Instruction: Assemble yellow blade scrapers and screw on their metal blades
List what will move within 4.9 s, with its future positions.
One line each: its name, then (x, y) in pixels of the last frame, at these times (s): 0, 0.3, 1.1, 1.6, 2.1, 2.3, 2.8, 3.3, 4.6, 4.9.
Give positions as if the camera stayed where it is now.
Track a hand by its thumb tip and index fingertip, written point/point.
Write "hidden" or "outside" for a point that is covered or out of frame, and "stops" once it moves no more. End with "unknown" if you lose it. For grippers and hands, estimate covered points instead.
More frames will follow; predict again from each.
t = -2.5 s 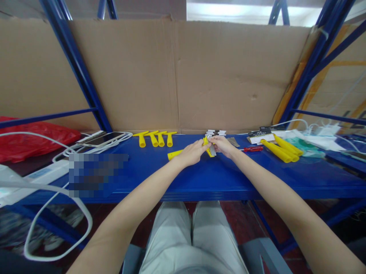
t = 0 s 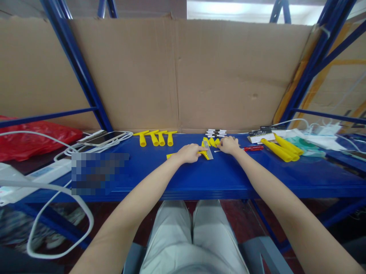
yellow scraper handle: (187, 154) (187, 154) (183, 155) (183, 155) (183, 154) (184, 152) (184, 144) (186, 146) (188, 151) (189, 150)
metal scraper blade: (209, 150) (208, 149) (203, 152) (202, 152) (203, 152) (204, 149) (205, 135) (208, 138) (212, 149) (213, 149)
yellow blade clamp plate: (218, 142) (217, 142) (221, 133) (222, 141) (213, 147) (212, 145) (211, 146) (214, 149) (216, 145) (216, 145)
left hand: (200, 153)/(207, 149) (200, 153)/(207, 148) (197, 154)/(203, 153) (197, 153)/(202, 154) (196, 154)/(202, 154) (196, 151)/(202, 150) (193, 142)/(205, 136) (194, 144)/(207, 140) (200, 148)/(209, 145) (201, 149)/(210, 146)
right hand: (218, 145)/(220, 146) (220, 145)/(221, 144) (226, 134)/(225, 135) (219, 135)/(219, 136) (212, 146)/(212, 144) (211, 144)/(212, 142) (204, 143)/(209, 146) (206, 148)/(210, 147) (209, 141)/(212, 143) (209, 141)/(212, 144)

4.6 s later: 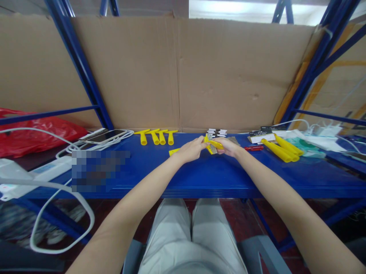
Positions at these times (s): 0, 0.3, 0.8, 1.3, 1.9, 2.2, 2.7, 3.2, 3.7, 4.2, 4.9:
metal scraper blade: (213, 148) (214, 149) (211, 147) (206, 151) (205, 151) (205, 152) (207, 152) (208, 144) (209, 141) (208, 147) (208, 148)
yellow blade clamp plate: (216, 145) (216, 145) (214, 144) (215, 144) (210, 146) (208, 149) (211, 145) (214, 140) (214, 135) (212, 140) (209, 143)
left hand: (201, 147)/(209, 145) (201, 148)/(210, 145) (201, 146)/(208, 145) (199, 152)/(203, 154) (201, 152)/(201, 153) (200, 153)/(202, 151) (199, 153)/(208, 153) (196, 147)/(209, 145) (196, 146)/(210, 143) (198, 148)/(207, 148) (201, 149)/(206, 148)
right hand: (209, 140)/(212, 143) (209, 140)/(212, 144) (208, 140)/(210, 143) (214, 143)/(214, 142) (209, 145)/(214, 145) (206, 146)/(211, 146) (211, 144)/(214, 144) (212, 137)/(215, 140) (214, 133)/(216, 134) (211, 138)/(212, 135) (210, 141)/(210, 138)

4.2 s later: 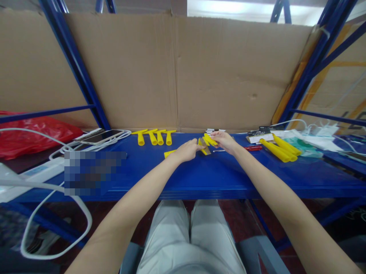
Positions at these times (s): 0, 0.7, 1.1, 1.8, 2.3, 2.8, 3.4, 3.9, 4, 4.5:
yellow blade clamp plate: (210, 140) (208, 143) (209, 139) (208, 142) (203, 144) (200, 142) stops
right hand: (209, 138)/(211, 135) (208, 142)/(209, 138) (210, 138)/(211, 135) (210, 141)/(210, 137) (205, 143)/(202, 144) (205, 146)/(202, 148) (203, 144)/(203, 144) stops

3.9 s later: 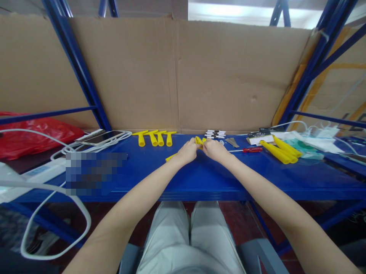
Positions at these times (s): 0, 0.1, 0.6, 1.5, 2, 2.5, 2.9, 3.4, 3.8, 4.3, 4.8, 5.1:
yellow blade clamp plate: (199, 142) (199, 142) (199, 142) (200, 141) (206, 143) (207, 143) (206, 142) (207, 144) (206, 143) (206, 141) (205, 139) (204, 138)
left hand: (195, 148)/(202, 149) (195, 148)/(202, 148) (197, 147)/(200, 149) (196, 147)/(201, 147) (199, 147)/(205, 145) (199, 146)/(205, 144) (198, 146)/(204, 145) (199, 147)/(205, 146) (199, 146)/(203, 145) (199, 146)/(206, 140) (198, 144)/(207, 135) (197, 143)/(207, 135)
right hand: (204, 146)/(204, 147) (204, 146)/(204, 147) (205, 145)/(205, 146) (204, 143)/(204, 147) (206, 141)/(207, 143) (207, 141)/(208, 142) (206, 140)/(206, 141) (205, 140)/(208, 142) (203, 142)/(203, 143) (204, 141)/(204, 141) (206, 139)/(208, 140) (206, 138)/(208, 139)

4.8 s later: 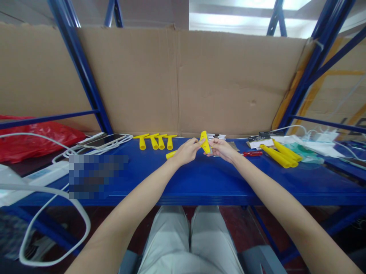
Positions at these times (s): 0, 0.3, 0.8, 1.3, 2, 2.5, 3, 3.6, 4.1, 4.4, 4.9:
yellow blade clamp plate: (205, 142) (205, 142) (203, 141) (203, 142) (205, 146) (207, 150) stops
left hand: (198, 148)/(207, 139) (198, 147)/(207, 138) (197, 146)/(206, 138) (196, 147)/(205, 140) (197, 149)/(205, 145) (199, 151)/(207, 148) (199, 153)/(209, 150) (199, 152)/(209, 149) (204, 154)/(212, 150) (203, 154)/(210, 150) (202, 155)/(208, 150)
right hand: (207, 143)/(209, 144) (206, 141)/(209, 143) (204, 143)/(206, 144) (200, 149)/(204, 148) (206, 143)/(206, 148) (206, 145)/(208, 147) (205, 145)/(210, 147) (206, 145)/(208, 147) (209, 143)/(207, 147) (227, 144)/(223, 144) (225, 147)/(220, 146)

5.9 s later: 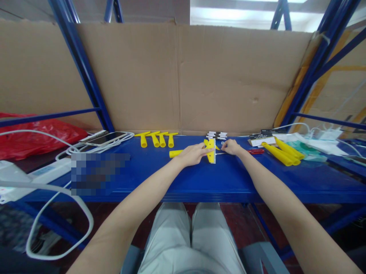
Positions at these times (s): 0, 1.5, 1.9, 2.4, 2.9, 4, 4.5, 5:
yellow scraper handle: (190, 153) (183, 150) stops
metal scraper blade: (215, 151) hidden hidden hidden hidden (205, 136) hidden hidden
yellow blade clamp plate: (211, 151) (203, 143) (204, 143) (203, 143) (202, 142) (202, 138) (202, 137) (193, 133)
small silver screw: (222, 147) (209, 142) (205, 145) (204, 146) (204, 145) hidden hidden hidden
left hand: (205, 153)/(213, 150) (198, 147)/(202, 143) (199, 148)/(203, 143) (199, 147)/(202, 142) (199, 146)/(202, 142) (196, 143)/(203, 140) (194, 145)/(204, 142) (192, 136)/(192, 130)
right hand: (222, 148)/(221, 150) (207, 144)/(207, 146) (205, 146)/(205, 148) (204, 146)/(204, 148) (205, 144)/(207, 141) (204, 145)/(206, 144) (203, 145)/(206, 145) (228, 142)/(227, 143)

